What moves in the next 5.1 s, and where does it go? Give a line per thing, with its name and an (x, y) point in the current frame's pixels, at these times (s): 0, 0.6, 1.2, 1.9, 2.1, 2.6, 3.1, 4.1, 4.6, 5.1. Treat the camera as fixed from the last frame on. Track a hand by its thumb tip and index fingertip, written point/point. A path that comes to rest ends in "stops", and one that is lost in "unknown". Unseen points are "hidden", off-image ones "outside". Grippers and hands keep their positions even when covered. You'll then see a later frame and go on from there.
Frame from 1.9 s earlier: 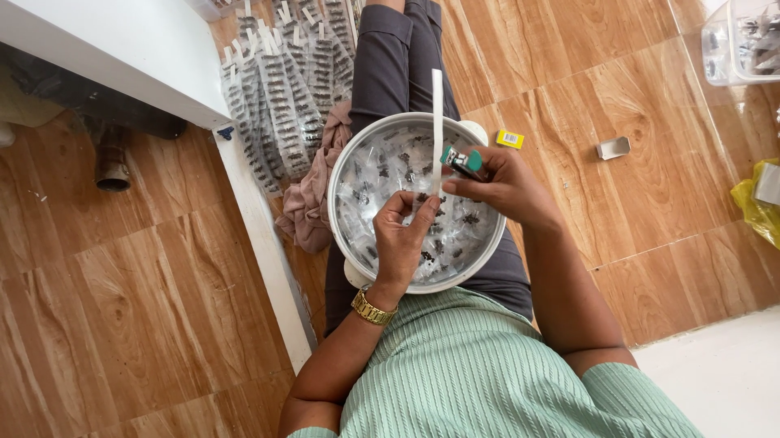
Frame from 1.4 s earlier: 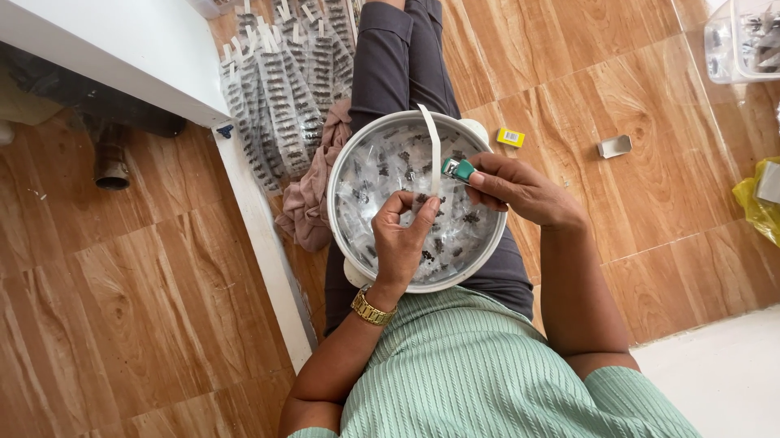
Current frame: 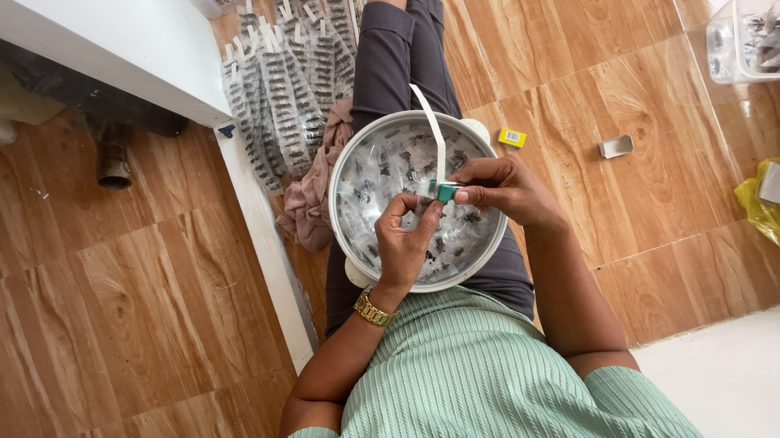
small green stapler: (446, 191) (451, 195) (444, 203) (482, 153) (444, 164) (461, 155) (480, 173) (492, 175) (490, 179) (476, 176)
white paper strip with stapled packets: (440, 153) (448, 152) (436, 154) (379, 169) (379, 165) (375, 161) (403, 152) (420, 154) (420, 150) (435, 148)
small clear packet of dark bits: hidden hidden hidden hidden hidden (430, 174) (429, 181) (436, 186) (434, 189) (434, 192)
left hand: (441, 203)/(432, 212) (443, 207)/(432, 199) (438, 213)/(431, 196) (393, 204)/(381, 179) (382, 195)/(358, 162) (389, 193)/(401, 182) (416, 178)/(423, 179) (423, 196)/(411, 160) (425, 188)/(418, 160) (434, 197)/(430, 168)
right hand: (453, 200)/(448, 190) (454, 206)/(448, 183) (444, 214)/(442, 198) (454, 182)/(460, 173) (438, 181)/(444, 160) (438, 176)/(448, 173) (437, 185)/(443, 183) (442, 184)/(448, 179) (436, 182)/(442, 182) (439, 190)/(447, 183)

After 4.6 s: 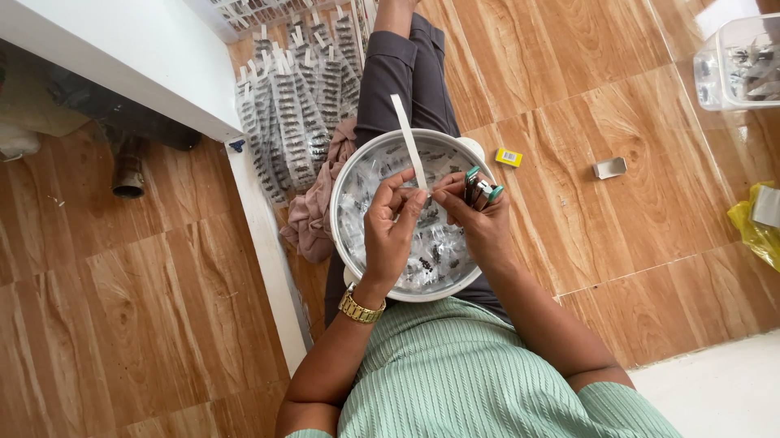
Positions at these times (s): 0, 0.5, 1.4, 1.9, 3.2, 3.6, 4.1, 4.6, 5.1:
small green stapler: (481, 190) (469, 188) (481, 178) (481, 179) (470, 181) (469, 180) (470, 179) (459, 188) (450, 199)
white paper strip with stapled packets: (417, 162) (430, 160) (446, 161) (440, 163) (443, 165) (441, 166) (442, 166) (432, 168) (432, 168)
left hand: (421, 197)/(415, 171) (429, 205)/(426, 178) (435, 198)/(439, 199) (430, 200)/(433, 205) (434, 207)/(435, 206) (436, 208)/(431, 209) (439, 207)/(432, 212) (436, 205)/(429, 210) (433, 208)/(426, 210)
right hand: (431, 192)/(437, 192) (434, 200)/(442, 193) (440, 186)/(448, 185) (440, 186)/(444, 186) (446, 201)/(447, 194) (436, 203)/(441, 197) (440, 200)/(444, 198) (471, 191)/(454, 187) (451, 209)/(448, 188)

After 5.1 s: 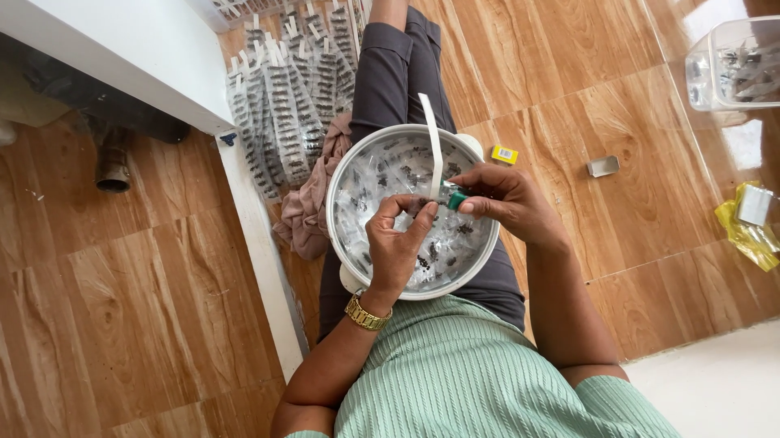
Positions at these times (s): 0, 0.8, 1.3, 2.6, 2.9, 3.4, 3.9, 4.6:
small green stapler: (453, 196) (451, 201) (454, 210) (448, 193) (431, 200) (439, 184) (479, 168) (471, 195)
white paper strip with stapled packets: (436, 164) (444, 163) (442, 165) (418, 181) (404, 180) (380, 152) (374, 167) (405, 169)
left hand: (437, 205)/(430, 206) (440, 212)/(430, 209) (449, 222)/(428, 176) (426, 218)/(415, 188) (409, 204)/(404, 191) (396, 187)/(403, 177) (397, 198)/(401, 188) (411, 198)/(413, 206)
right hand: (455, 206)/(451, 185) (447, 213)/(448, 190) (451, 225)/(451, 196) (434, 212)/(458, 202) (450, 208)/(448, 202) (444, 196)/(448, 186) (445, 178)/(442, 176) (429, 210)/(436, 188)

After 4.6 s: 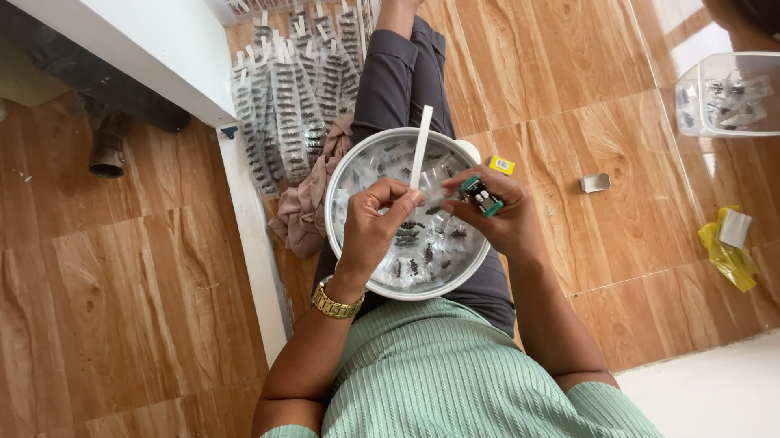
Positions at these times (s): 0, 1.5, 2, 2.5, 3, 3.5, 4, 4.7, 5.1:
small green stapler: (480, 196) (477, 190) (488, 183) (489, 182) (476, 181) (480, 177) (469, 183) (460, 177) (451, 200)
white paper strip with stapled packets: (417, 167) (429, 164) (437, 165) (439, 165) (438, 170) (432, 174) (432, 172) (429, 173) (436, 174)
left hand: (422, 195)/(423, 203) (424, 202)/(420, 152) (435, 205)/(429, 206) (434, 201)/(430, 207) (432, 203)/(426, 209) (430, 204)/(424, 209) (429, 205)/(421, 213) (424, 204)/(420, 212) (430, 206)/(424, 216)
right hand: (438, 208)/(447, 187) (423, 202)/(440, 202) (436, 194)/(448, 196) (440, 190)/(447, 193) (488, 177)/(468, 175) (447, 193)/(454, 192) (454, 202)/(448, 184) (452, 193)/(444, 186) (455, 208)/(441, 199)

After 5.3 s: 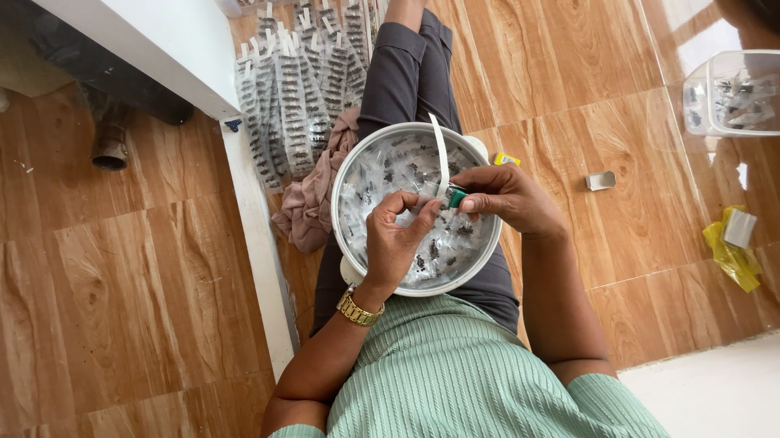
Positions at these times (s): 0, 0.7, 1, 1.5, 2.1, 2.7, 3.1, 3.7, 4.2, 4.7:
small green stapler: (455, 196) (446, 194) (444, 195) (441, 199) (449, 173) (431, 199) (473, 195) (550, 250) (505, 233) (479, 227)
white paper strip with stapled packets: (444, 168) (440, 163) (437, 160) (438, 161) (417, 149) (406, 149) (397, 160) (506, 217) (448, 223) (424, 226)
small clear packet of dark bits: hidden hidden hidden hidden hidden hidden hidden (491, 254) (459, 251) (437, 259)
left hand: (441, 201)/(434, 211) (435, 204)/(429, 205) (444, 213)/(415, 163) (428, 205)/(417, 174) (414, 163)/(401, 136) (392, 155)/(390, 139) (391, 156)/(385, 147) (496, 224)/(494, 251) (427, 247)/(464, 236) (435, 257)/(442, 242)
right hand: (457, 208)/(447, 192) (446, 204)/(448, 189) (441, 213)/(444, 190) (434, 213)/(435, 193) (447, 188)/(444, 166) (428, 217)/(440, 207) (448, 221)/(454, 217) (490, 275)/(502, 242) (470, 258)/(476, 248) (428, 254)/(441, 239)

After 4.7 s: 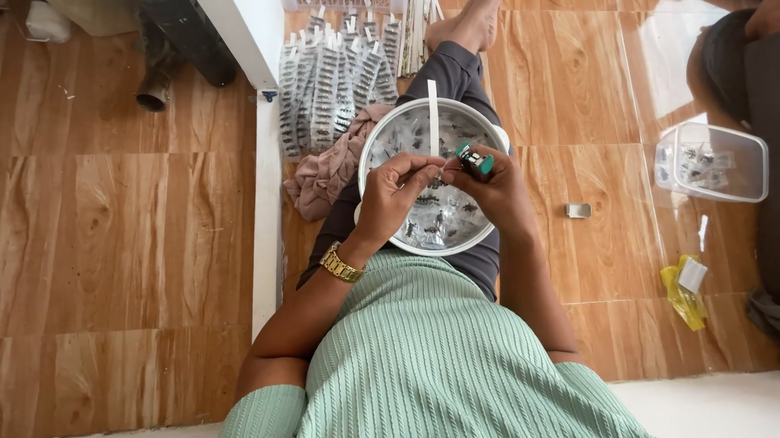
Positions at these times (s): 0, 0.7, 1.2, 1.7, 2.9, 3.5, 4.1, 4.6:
small green stapler: (474, 161) (483, 158) (486, 159) (492, 159) (464, 188) (454, 184) stops
white paper strip with stapled packets: (434, 144) (447, 145) (445, 147) (451, 147) (456, 156) (466, 154) (471, 151) (474, 159)
left hand: (438, 168)/(445, 162) (428, 172)/(421, 128) (436, 176)/(432, 177) (442, 177)/(436, 177) (442, 184)/(437, 187) (439, 184)/(435, 186) (455, 206)/(445, 154) (441, 201)/(444, 162)
right hand: (430, 177)/(442, 169) (435, 170)/(453, 172) (437, 176)/(453, 174) (442, 178)/(459, 174) (459, 201)/(460, 178) (449, 196)/(454, 182) (450, 199)/(458, 183) (446, 202)/(452, 185)

